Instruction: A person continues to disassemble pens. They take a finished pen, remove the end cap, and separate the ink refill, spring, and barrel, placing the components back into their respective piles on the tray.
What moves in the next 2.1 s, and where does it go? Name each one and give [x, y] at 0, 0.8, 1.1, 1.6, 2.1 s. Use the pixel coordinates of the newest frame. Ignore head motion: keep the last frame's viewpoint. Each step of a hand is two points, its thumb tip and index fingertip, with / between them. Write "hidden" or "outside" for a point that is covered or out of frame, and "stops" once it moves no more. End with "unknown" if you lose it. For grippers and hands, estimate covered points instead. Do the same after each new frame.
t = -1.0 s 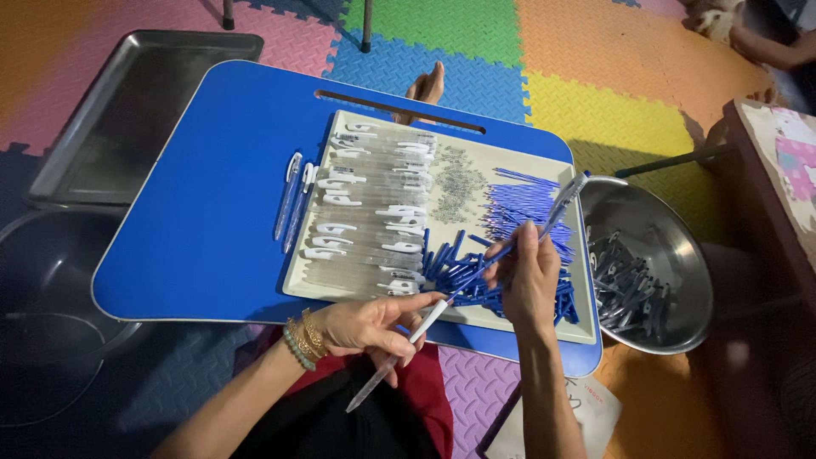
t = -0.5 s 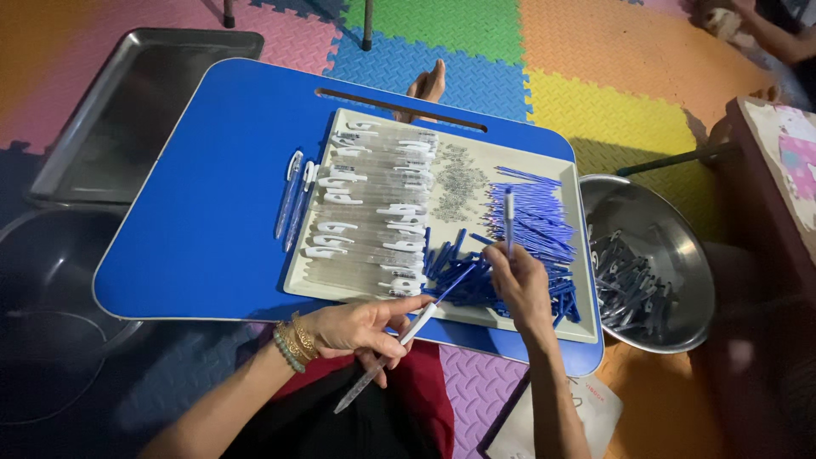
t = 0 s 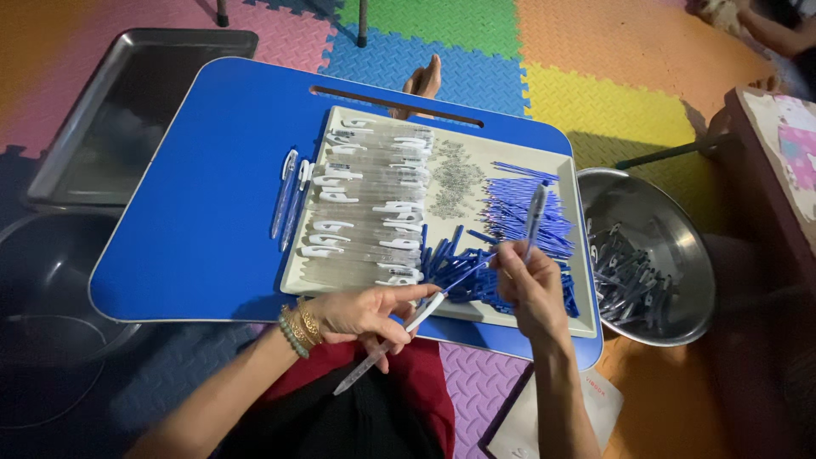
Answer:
clear pen barrel with white clip: [389, 344] [413, 216] [420, 184] [436, 118] [365, 140]
thin blue ink refill: [467, 273] [581, 230] [575, 238] [588, 237] [588, 238]
assembled blue pen with white clip: [532, 224] [625, 221] [613, 222] [621, 232] [617, 238]
left hand: [406, 344]/[442, 291] [434, 220]/[458, 203] [453, 187]/[448, 187] [430, 144]/[440, 123] [361, 119]/[325, 101]
right hand: [507, 249]/[496, 259] [597, 224]/[590, 227] [589, 231]/[582, 237] [595, 241]/[592, 239] [595, 244]/[586, 251]

